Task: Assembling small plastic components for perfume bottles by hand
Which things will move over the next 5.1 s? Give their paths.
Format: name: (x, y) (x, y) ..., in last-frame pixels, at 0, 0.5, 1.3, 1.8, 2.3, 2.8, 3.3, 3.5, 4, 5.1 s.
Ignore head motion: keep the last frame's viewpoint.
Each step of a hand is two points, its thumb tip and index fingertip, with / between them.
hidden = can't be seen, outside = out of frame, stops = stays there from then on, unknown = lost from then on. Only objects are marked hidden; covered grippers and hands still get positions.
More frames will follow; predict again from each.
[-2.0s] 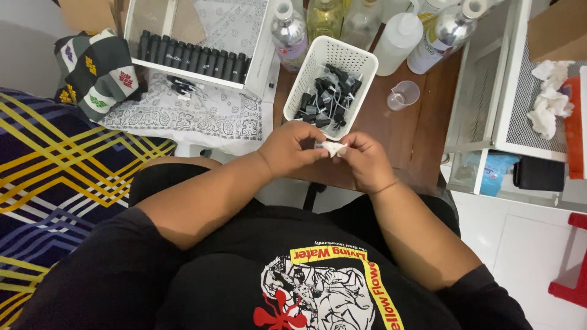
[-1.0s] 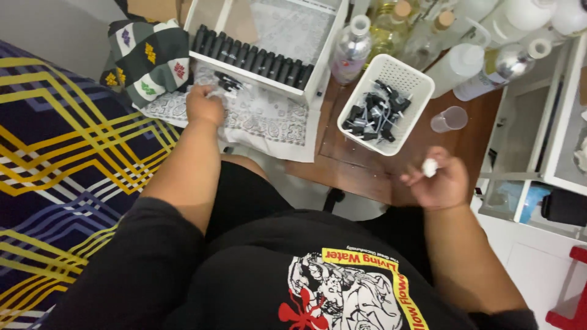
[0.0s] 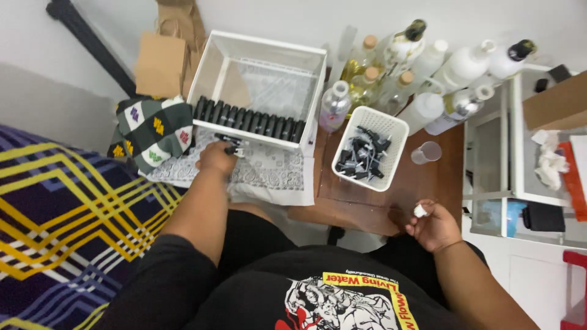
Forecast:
small crumpled white tissue: (420, 211) (419, 210) (430, 225) (460, 236) (408, 247) (411, 256) (415, 266) (397, 265) (391, 219) (378, 232)
black spray pump head: (229, 149) (220, 142) (300, 154) (350, 193) (387, 220) (376, 223) (376, 227) (370, 239) (366, 219) (360, 228)
small clear plastic cap: hidden hidden (305, 144) (366, 195) (404, 219) (439, 228) (409, 231) (392, 236) (381, 226) hidden
left hand: (233, 155)/(232, 144) (229, 140)/(225, 138) (305, 162)/(305, 132) (359, 211)/(356, 181) (399, 238)/(402, 209) (383, 232)/(364, 224) (406, 259)/(391, 232) (399, 252)/(386, 242) (385, 233)/(373, 218) (386, 243)/(369, 230)
right hand: (422, 208)/(423, 204) (422, 206)/(418, 202) (426, 206)/(429, 217) (463, 207)/(449, 210) (395, 220)/(394, 228) (427, 226)/(424, 229) (421, 229)/(388, 228) (397, 238)/(376, 234) (387, 227)/(393, 217) (387, 235)/(383, 229)

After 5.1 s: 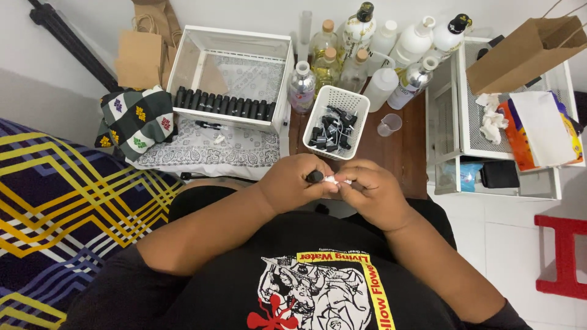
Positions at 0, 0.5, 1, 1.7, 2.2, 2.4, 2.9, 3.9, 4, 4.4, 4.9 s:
black spray pump head: (315, 177) (312, 174) (310, 172) (306, 162) (314, 172) (309, 171) (309, 170) (310, 181) (303, 168) (305, 177) (316, 185)
small clear plastic cap: hidden hidden hidden (327, 176) (336, 183) hidden hidden (332, 190) (331, 183) hidden hidden
left hand: (336, 187)/(322, 178) (338, 186)/(323, 177) (336, 185)/(322, 177) (332, 175)/(318, 171) (337, 188)/(321, 171) (333, 178)/(318, 172) (329, 178)/(316, 170) (329, 195)/(316, 180) (327, 183)/(314, 170) (329, 188)/(316, 177) (329, 183)/(326, 178)
right hand: (340, 183)/(336, 178) (336, 180)/(338, 176) (341, 183)/(340, 176) (342, 181)/(344, 178) (342, 177)/(344, 177) (343, 180)/(343, 178) (341, 181)/(340, 178) (337, 186)/(336, 186) (339, 181)/(338, 180) (328, 187)/(327, 189) (331, 178)/(329, 176)

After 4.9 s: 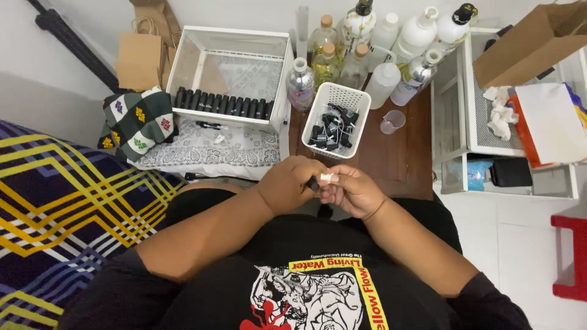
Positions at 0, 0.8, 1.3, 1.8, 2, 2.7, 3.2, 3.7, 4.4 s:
small crumpled white tissue: (327, 178) (345, 173) (342, 176) (339, 182) (338, 183) (338, 185) (343, 170) (339, 179) (336, 182)
black spray pump head: (313, 184) (295, 110) (282, 113) (272, 130) (272, 133) (275, 136) (306, 141) (331, 165) (306, 144)
thin white dip tube: hidden hidden (315, 151) (306, 158) (307, 162) (308, 162) (321, 167) (323, 166) (327, 164)
left hand: (326, 183)/(322, 178) (309, 112)/(305, 112) (291, 113)/(293, 117) (264, 122)/(278, 128) (263, 122)/(279, 131) (267, 125)/(278, 133) (302, 136)/(311, 139) (336, 172)/(339, 167) (313, 146)/(317, 146)
right hand: (330, 178)/(328, 175) (351, 174)/(352, 172) (347, 177)/(348, 175) (343, 182)/(345, 180) (342, 183)/(344, 180) (342, 183)/(344, 182) (348, 171)/(343, 163) (337, 182)/(334, 173) (337, 179)/(337, 176)

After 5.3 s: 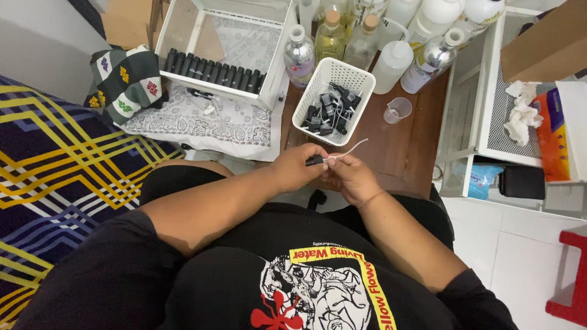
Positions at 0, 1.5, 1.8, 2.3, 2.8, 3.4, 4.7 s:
small crumpled white tissue: (330, 161) (346, 164) (354, 157) (349, 140) (311, 175) (309, 179) (330, 161)
black spray pump head: (315, 160) (315, 168) (303, 152) (298, 155) (303, 166) (301, 172) (306, 142)
thin white dip tube: (352, 148) (366, 138) (357, 139) (338, 127) hidden hidden hidden
left hand: (327, 166)/(326, 158) (324, 173)/(323, 169) (297, 155)/(310, 147) (298, 165)/(299, 145) (302, 175)/(299, 158) (300, 170)/(301, 167) (307, 145)/(305, 150)
right hand: (327, 159)/(325, 157) (341, 151)/(343, 157) (340, 155)/(343, 157) (335, 137)/(344, 129) (294, 178)/(298, 153) (288, 184)/(292, 158) (310, 165)/(326, 134)

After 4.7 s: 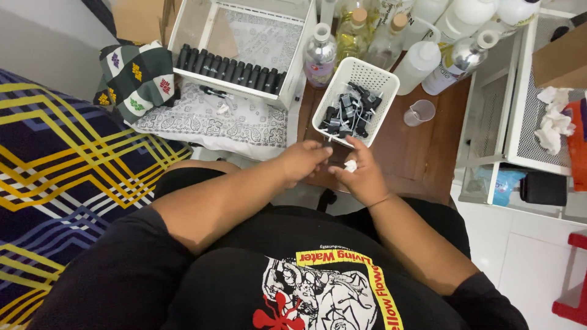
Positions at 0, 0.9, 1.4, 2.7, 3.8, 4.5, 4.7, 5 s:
small crumpled white tissue: (350, 166) (345, 176) (343, 183) (345, 179) (345, 200) (337, 191) (332, 198) (349, 179)
black spray pump with dip tube: (212, 91) (212, 91) (208, 92) (238, 106) (334, 187) (319, 188) (313, 182) (305, 186)
left hand: (328, 150)/(324, 154) (197, 110)/(191, 105) (215, 95)/(205, 91) (231, 99)/(242, 101) (345, 196)/(327, 190) (322, 170)/(334, 171) (322, 167)/(328, 171) (321, 174)/(320, 179)
right hand: (331, 170)/(347, 138) (341, 177)/(342, 169) (341, 180)/(339, 179) (346, 174)/(340, 170) (335, 177)/(339, 192) (317, 193)/(318, 180) (313, 206)/(316, 178) (346, 182)/(344, 170)

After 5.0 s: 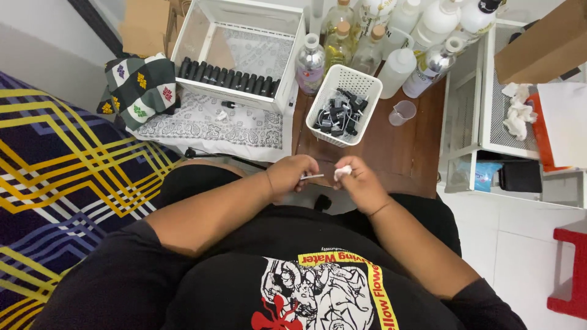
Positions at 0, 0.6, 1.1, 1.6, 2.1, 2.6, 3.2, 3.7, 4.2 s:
small crumpled white tissue: (342, 171) (345, 167) (367, 151) (357, 151) (350, 155) (350, 159) (336, 169) (331, 170) (330, 174)
black spray pump with dip tube: (302, 177) hidden hidden hidden hidden hidden (289, 146) (292, 147) (294, 149)
small clear plastic cap: hidden (333, 169) (311, 121) (299, 147) (299, 145) (303, 151) (326, 166) hidden hidden
left hand: (316, 166)/(315, 172) (333, 174)/(328, 169) (314, 120)/(310, 123) (303, 145)/(299, 150) (302, 146)/(298, 147) (303, 153)/(303, 153) (330, 173)/(330, 161) (331, 176)/(329, 167) (332, 179)/(331, 171)
right hand: (339, 175)/(337, 164) (336, 167)/(340, 161) (370, 148)/(374, 148) (359, 149)/(362, 147) (345, 160)/(348, 152) (345, 163)/(347, 159) (336, 171)/(338, 164) (338, 170)/(338, 165) (333, 176)/(335, 170)

